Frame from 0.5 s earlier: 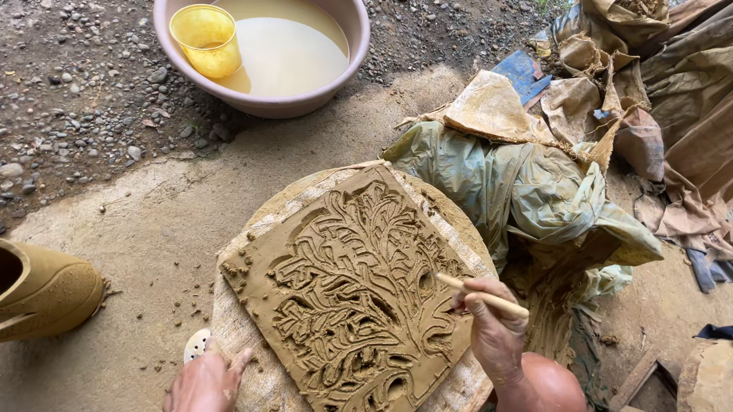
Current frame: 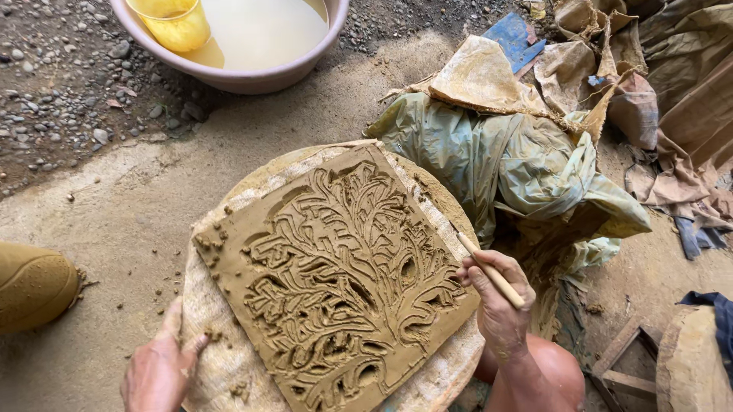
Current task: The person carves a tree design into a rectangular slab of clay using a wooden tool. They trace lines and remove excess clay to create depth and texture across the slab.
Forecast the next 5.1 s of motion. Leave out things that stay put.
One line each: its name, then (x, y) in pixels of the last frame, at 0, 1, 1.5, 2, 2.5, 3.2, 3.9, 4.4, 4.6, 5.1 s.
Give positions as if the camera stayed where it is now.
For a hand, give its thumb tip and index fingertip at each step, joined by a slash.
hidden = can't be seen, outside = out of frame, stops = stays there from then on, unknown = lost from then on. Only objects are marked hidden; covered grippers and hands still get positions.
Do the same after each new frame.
wooden carving tool: (490, 270) (458, 268) (418, 275) (407, 270) (405, 268) (406, 271) (400, 270) (403, 268) (402, 270) (405, 283)
carved clay slab: (337, 280) (339, 276) (333, 266) stops
board covered in white woven sacking: (330, 292) (310, 290) (310, 284) stops
left hand: (194, 346)/(171, 305) (168, 341)/(143, 333) (191, 370)/(178, 335) (183, 359)/(164, 325) (185, 360)/(164, 325) (187, 363)/(167, 327) (187, 360)/(169, 325) (183, 355)/(170, 321) stops
right hand: (478, 270)/(481, 254) (449, 271)/(437, 253) (401, 272)/(400, 265) (390, 263)/(387, 263) (389, 264)/(388, 264) (389, 265)/(388, 264) (384, 268)/(383, 268) (389, 268)/(386, 266) (387, 270)/(386, 270) (387, 279)/(387, 284)

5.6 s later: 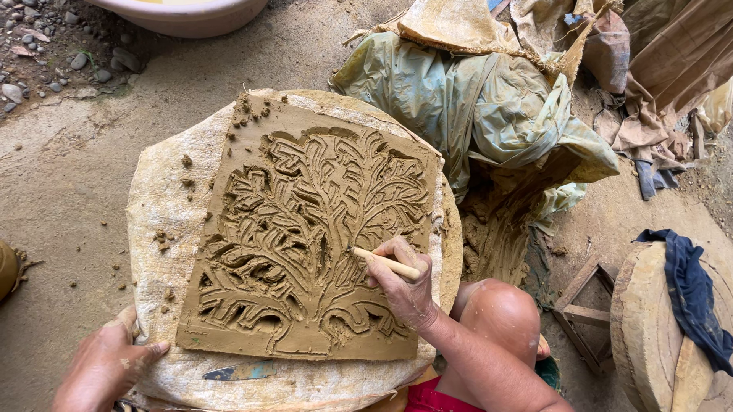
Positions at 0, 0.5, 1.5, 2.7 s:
wooden carving tool: (385, 262) (424, 238) (341, 213) (335, 224)
carved clay slab: (313, 235) (309, 237) (329, 250) (335, 249)
board covered in white woven sacking: (286, 250) (285, 250) (301, 243) (310, 244)
round wooden turntable: (320, 236) (318, 240) (321, 262) (325, 267)
left hand: (168, 343)/(150, 316) (145, 311)/(108, 275) (191, 318)/(159, 280) (176, 321)/(146, 277)
right hand: (371, 256)/(374, 262) (409, 242)/(410, 230) (338, 235)/(326, 171) (334, 240)/(316, 190)

